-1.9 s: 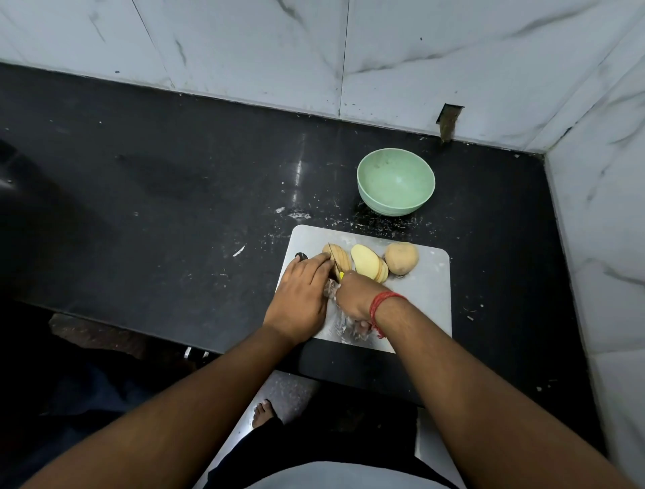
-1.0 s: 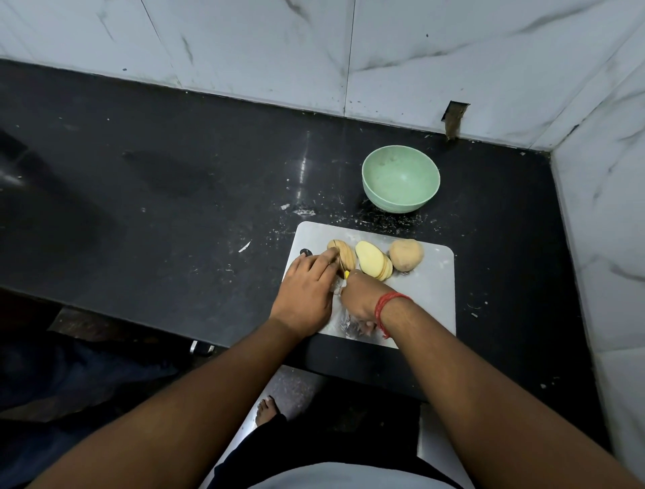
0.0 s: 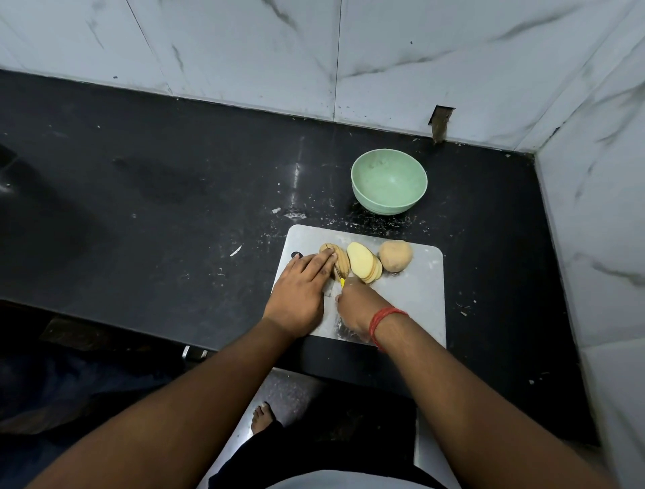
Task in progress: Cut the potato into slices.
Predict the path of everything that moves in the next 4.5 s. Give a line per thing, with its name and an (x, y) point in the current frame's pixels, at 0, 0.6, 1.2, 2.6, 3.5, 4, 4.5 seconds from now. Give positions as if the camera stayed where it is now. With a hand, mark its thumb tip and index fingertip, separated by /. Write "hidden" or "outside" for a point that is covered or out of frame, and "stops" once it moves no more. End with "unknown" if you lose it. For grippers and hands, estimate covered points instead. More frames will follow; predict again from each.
yellow-handled knife: (342, 279) (355, 308) (360, 307) (350, 288) (338, 269) (344, 279) (351, 282)
right hand: (344, 302)/(346, 299) (360, 324)/(361, 319) (361, 320)/(364, 319) (348, 299)/(352, 297) (339, 281)/(343, 274) (344, 292)/(349, 289) (348, 293)/(349, 291)

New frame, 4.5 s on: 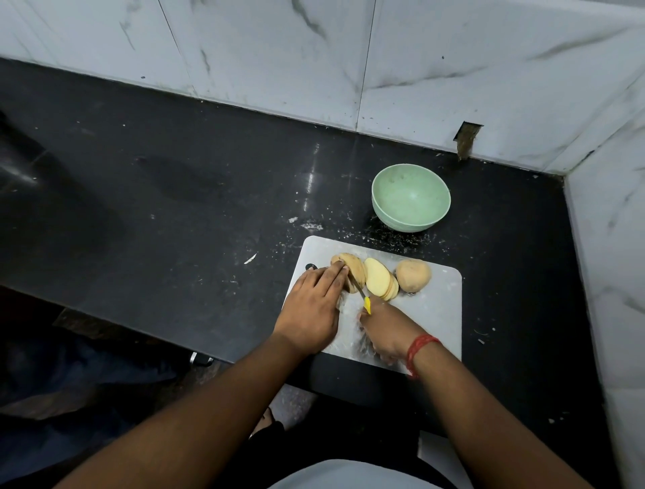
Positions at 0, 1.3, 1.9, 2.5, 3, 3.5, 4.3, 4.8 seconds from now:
yellow-handled knife: (366, 299) (353, 290) (352, 289) (351, 288) (349, 286) (351, 291) stops
left hand: (333, 303)/(341, 269) (331, 294)/(332, 273) (330, 301)/(335, 281) (327, 301)/(336, 279) (326, 302)/(335, 279) (333, 276)/(347, 265) (339, 270)/(349, 272) (341, 271)/(347, 275)
right hand: (362, 311)/(362, 308) (351, 303)/(352, 299) (352, 306)/(354, 295) (352, 302)/(356, 297) (360, 303)/(357, 302) (353, 308)/(359, 304) (350, 306)/(355, 302) (354, 307)/(360, 300)

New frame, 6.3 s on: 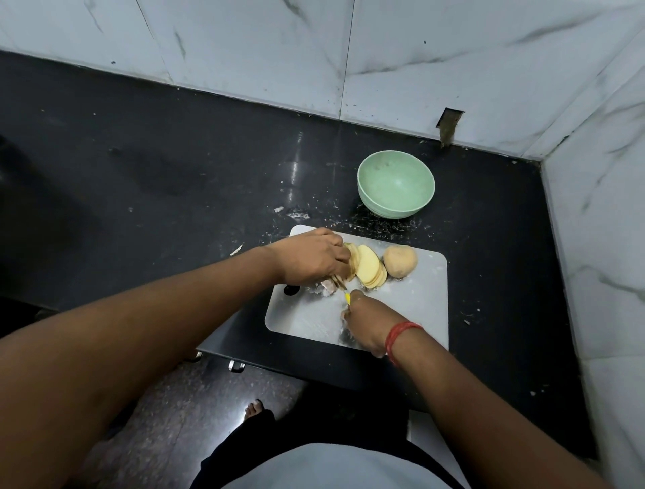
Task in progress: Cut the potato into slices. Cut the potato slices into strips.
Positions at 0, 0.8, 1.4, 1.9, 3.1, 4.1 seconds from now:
yellow-handled knife: (347, 294) (359, 305) (386, 319) (368, 293) (339, 311) (350, 305)
potato piece: (338, 268) (338, 268) (331, 268) (316, 279) (318, 285) (323, 278)
left hand: (330, 272)/(343, 274) (326, 269)/(336, 276) (328, 278)/(326, 269) (307, 261)/(316, 251) (308, 286)/(319, 261) (313, 287)/(315, 267)
right hand: (351, 315)/(352, 311) (365, 321)/(366, 314) (389, 345)/(391, 340) (360, 311)/(363, 317) (344, 332)/(344, 330) (354, 328)/(354, 318)

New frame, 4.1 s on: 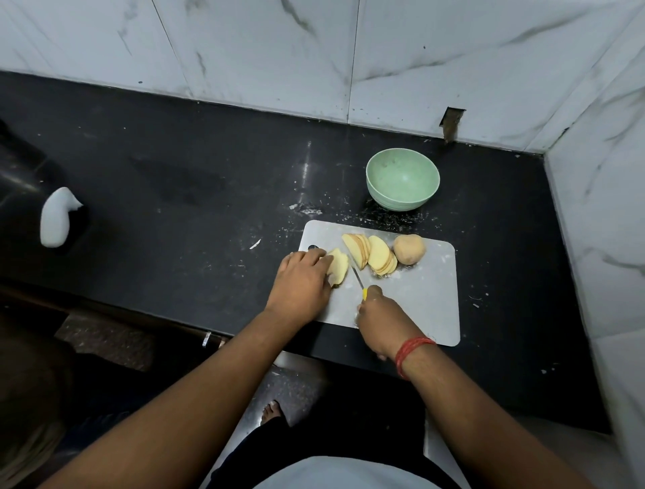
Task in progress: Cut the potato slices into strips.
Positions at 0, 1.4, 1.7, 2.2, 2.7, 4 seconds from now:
yellow-handled knife: (363, 289) (348, 279) (344, 279) (341, 278) (346, 289) (367, 308)
left hand: (327, 276)/(328, 257) (335, 299)/(330, 272) stops
right hand: (368, 311)/(367, 303) (354, 299)/(353, 287) (352, 300)/(351, 284) (355, 316)/(355, 277) (355, 346)/(364, 336) (374, 324)/(376, 326)

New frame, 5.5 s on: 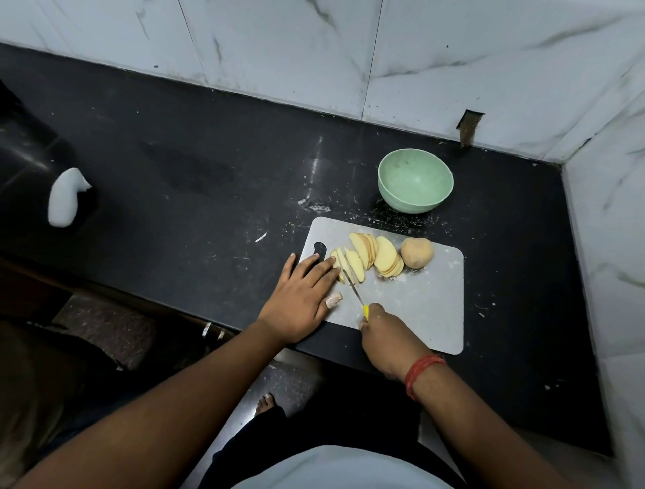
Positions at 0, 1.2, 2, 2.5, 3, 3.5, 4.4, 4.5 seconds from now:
yellow-handled knife: (363, 305) (351, 281) (352, 280) (352, 281) (351, 279) (355, 293) (369, 307) (370, 308)
right hand: (369, 322)/(369, 318) (355, 296)/(356, 292) (356, 297)/(357, 292) (356, 297)/(357, 290) (353, 294)/(356, 284) (343, 308)/(349, 301) (376, 324)/(375, 325) (377, 327)/(377, 326)

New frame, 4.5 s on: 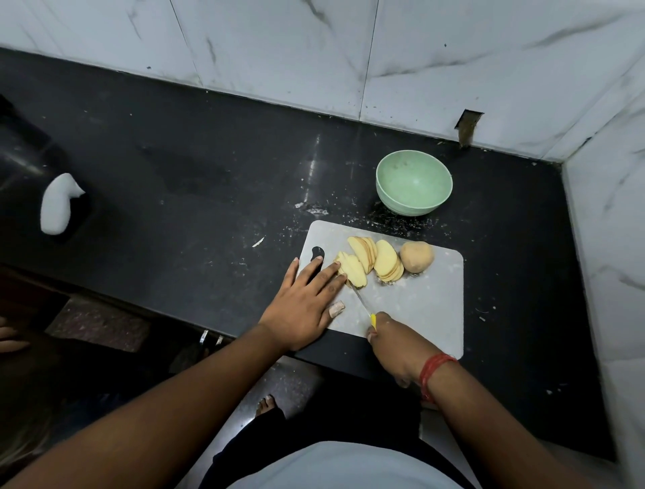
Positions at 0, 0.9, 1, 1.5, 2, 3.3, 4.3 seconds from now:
right hand: (377, 333)/(377, 332) (389, 330)/(389, 327) (383, 326)/(387, 327) (373, 319)/(377, 323) (374, 321)/(378, 323) (367, 326)/(368, 321) (366, 327)/(366, 320)

